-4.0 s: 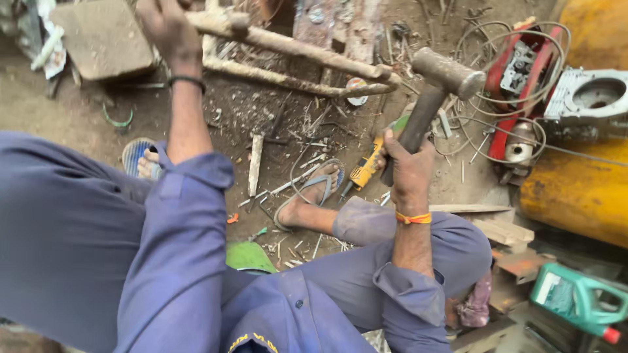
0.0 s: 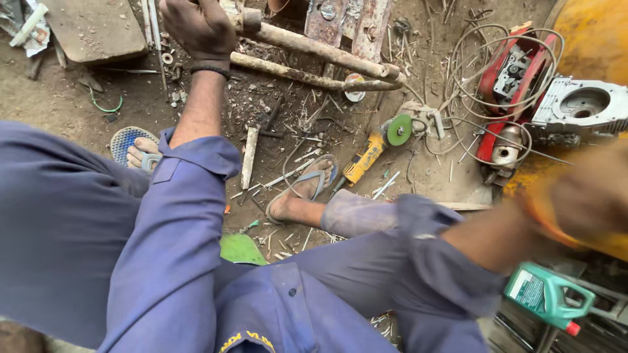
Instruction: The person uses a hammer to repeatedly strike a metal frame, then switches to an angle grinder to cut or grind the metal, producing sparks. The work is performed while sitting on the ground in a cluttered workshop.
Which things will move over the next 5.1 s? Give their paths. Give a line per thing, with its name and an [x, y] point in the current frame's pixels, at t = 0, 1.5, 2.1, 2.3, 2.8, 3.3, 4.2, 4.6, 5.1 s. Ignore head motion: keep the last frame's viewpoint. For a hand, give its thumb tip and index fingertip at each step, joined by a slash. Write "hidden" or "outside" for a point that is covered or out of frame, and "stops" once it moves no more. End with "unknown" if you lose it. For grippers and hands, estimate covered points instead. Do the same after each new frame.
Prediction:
steel hammer with metal handle: hidden [597, 153] [597, 236] [610, 232] [527, 220] [514, 218] [437, 131] [514, 159] [447, 36]
rusty tubular metal frame with mounting plate: [319, 34] outside outside outside [292, 29] [243, 13] outside [274, 4] outside
left hand: outside [330, 114]/[306, 103] [402, 77]/[385, 79] [396, 87]/[381, 93] [310, 142]/[298, 146] [182, 83]/[167, 79] [151, 48]/[196, 67] [144, 53]/[190, 63] [144, 55]/[197, 67]
right hand: outside [501, 176]/[495, 181] [580, 220]/[549, 234] [591, 218]/[559, 232] [565, 211]/[546, 221] [554, 214]/[534, 213] [392, 151]/[398, 159] [502, 148]/[495, 153] [390, 118]/[399, 123]

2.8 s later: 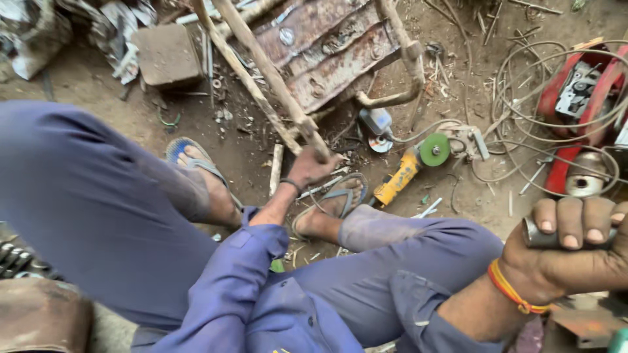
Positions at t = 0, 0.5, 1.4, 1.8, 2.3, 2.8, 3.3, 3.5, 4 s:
steel hammer with metal handle: [579, 235] [561, 233] [447, 127] [484, 114] [433, 21] [304, 17] [330, 83] [456, 35] [337, 68]
rusty tubular metal frame with mounting plate: [319, 54] [279, 45] [292, 24] [302, 35] [298, 24] [280, 28] [295, 26] [295, 28] [302, 51]
left hand: [336, 157]/[326, 161] [225, 102]/[214, 99] [201, 72]/[235, 88] [197, 78]/[233, 86] [195, 77]/[236, 87] [194, 74]/[236, 88] [195, 74]/[234, 86] [198, 67]/[233, 80] [199, 76]/[240, 92]
right hand: outside/[605, 236] [617, 227]/[588, 226] [400, 151]/[408, 159] [466, 101]/[470, 115] [386, 109]/[398, 115] [287, 56]/[289, 56] [325, 102]/[330, 105] [402, 88]/[412, 100] [344, 90]/[350, 93]

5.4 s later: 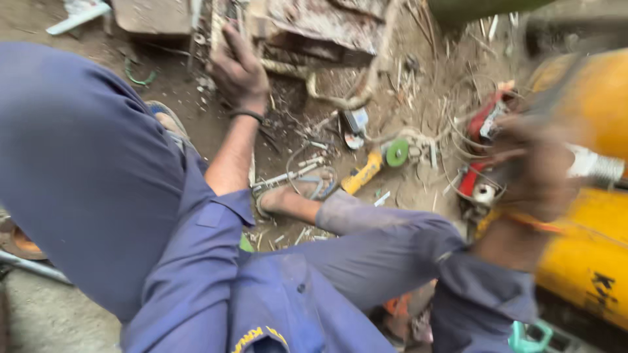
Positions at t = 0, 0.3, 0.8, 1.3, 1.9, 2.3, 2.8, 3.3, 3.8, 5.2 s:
steel hammer with metal handle: [549, 98] hidden hidden hidden [567, 118] [487, 107] [366, 97] [485, 148] [480, 140] [399, 119]
rusty tubular metal frame with mounting plate: [314, 27] [319, 20] [318, 23] [318, 22] [320, 25] [322, 17] [323, 9] [324, 14] [324, 19] [324, 19]
left hand: [225, 26]/[244, 52] [223, 31]/[245, 55] [229, 25]/[253, 52] [239, 32]/[259, 58] [236, 32]/[257, 55] [236, 31]/[258, 53] [242, 25]/[258, 53] [240, 34]/[256, 60] [238, 29]/[255, 58] [238, 27]/[252, 58]
right hand: [491, 120]/[493, 116] [466, 84]/[469, 79] [614, 81]/[599, 106] [593, 80]/[599, 97] [570, 92]/[571, 103] [435, 128]/[441, 138] [341, 124]/[349, 126] [448, 124]/[444, 137] [441, 128]/[435, 143] [379, 123]/[376, 135]

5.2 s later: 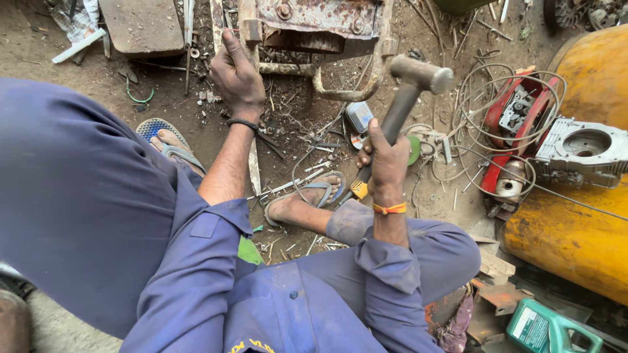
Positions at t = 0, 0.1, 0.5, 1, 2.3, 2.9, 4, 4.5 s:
steel hammer with metal handle: [397, 116] [402, 110] [433, 107] [389, 26] [604, 57] [516, 49] [384, 81] [347, 81]
rusty tubular metal frame with mounting plate: [312, 22] [312, 18] [312, 9] [307, 8] [313, 4] [315, 6] [315, 12] [313, 18]
left hand: [225, 40]/[245, 68] [225, 39]/[244, 69] [225, 39]/[251, 64] [228, 40]/[254, 70] [238, 42]/[259, 75] [238, 42]/[261, 73] [242, 43]/[263, 69] [245, 40]/[263, 70]
right hand: [376, 121]/[374, 134] [387, 118]/[381, 131] [418, 117]/[395, 126] [358, 54]/[369, 61] [511, 83]/[510, 94] [435, 84]/[440, 89] [351, 119]/[361, 129] [329, 95]/[341, 104]

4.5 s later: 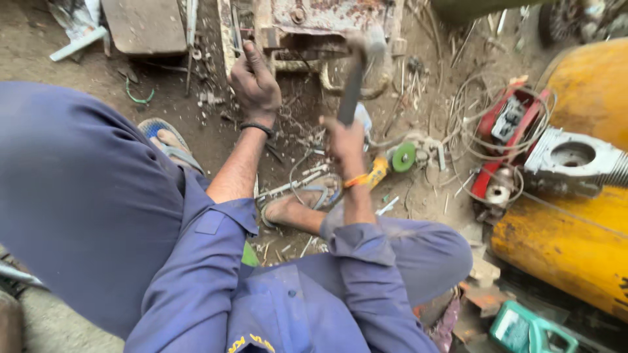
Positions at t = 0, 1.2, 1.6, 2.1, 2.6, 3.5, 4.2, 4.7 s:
steel hammer with metal handle: [351, 90] [428, 89] [417, 138] [434, 133] [457, 141] [312, 1] [312, 87] [290, 68]
rusty tubular metal frame with mounting plate: [319, 24] [326, 26] [325, 6] [292, 23] [282, 21] [282, 21] [259, 9] outside
left hand: [251, 44]/[266, 74] [250, 44]/[267, 69] [262, 50]/[273, 75] [246, 80]/[226, 76] [205, 79]/[165, 67] [329, 67]/[312, 74] [312, 95]/[290, 103] [297, 91]/[274, 107]
right hand: [334, 103]/[344, 112] [374, 108]/[379, 113] [378, 153]/[381, 161] [393, 141]/[389, 154] [395, 135]/[391, 145] [339, 122]/[314, 115] [313, 115]/[292, 107] [309, 116]/[290, 108]

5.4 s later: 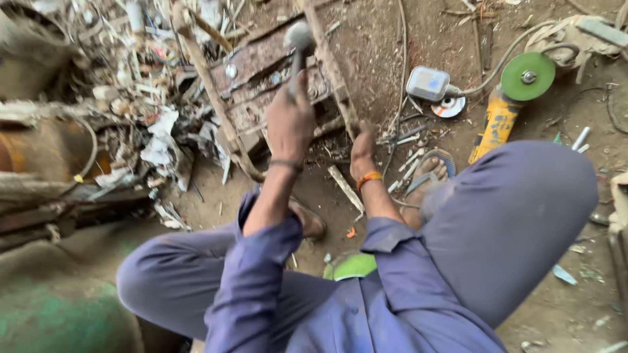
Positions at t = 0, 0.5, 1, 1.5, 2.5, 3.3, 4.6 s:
steel hammer with metal handle: [296, 69] [292, 77] [281, 171] [306, 162] outside [269, 78] outside
left hand: [301, 88]/[303, 102] [291, 75]/[295, 87] [291, 159]/[295, 176] [318, 155]/[319, 168] outside/[170, 3] [262, 64]/[270, 105] [198, 15]/[190, 6]
right hand: [363, 127]/[351, 128] [357, 124]/[345, 125] [365, 120]/[354, 120] [384, 84]/[371, 88] [368, 100]/[354, 109] [380, 108]/[365, 111] [375, 107]/[361, 109]

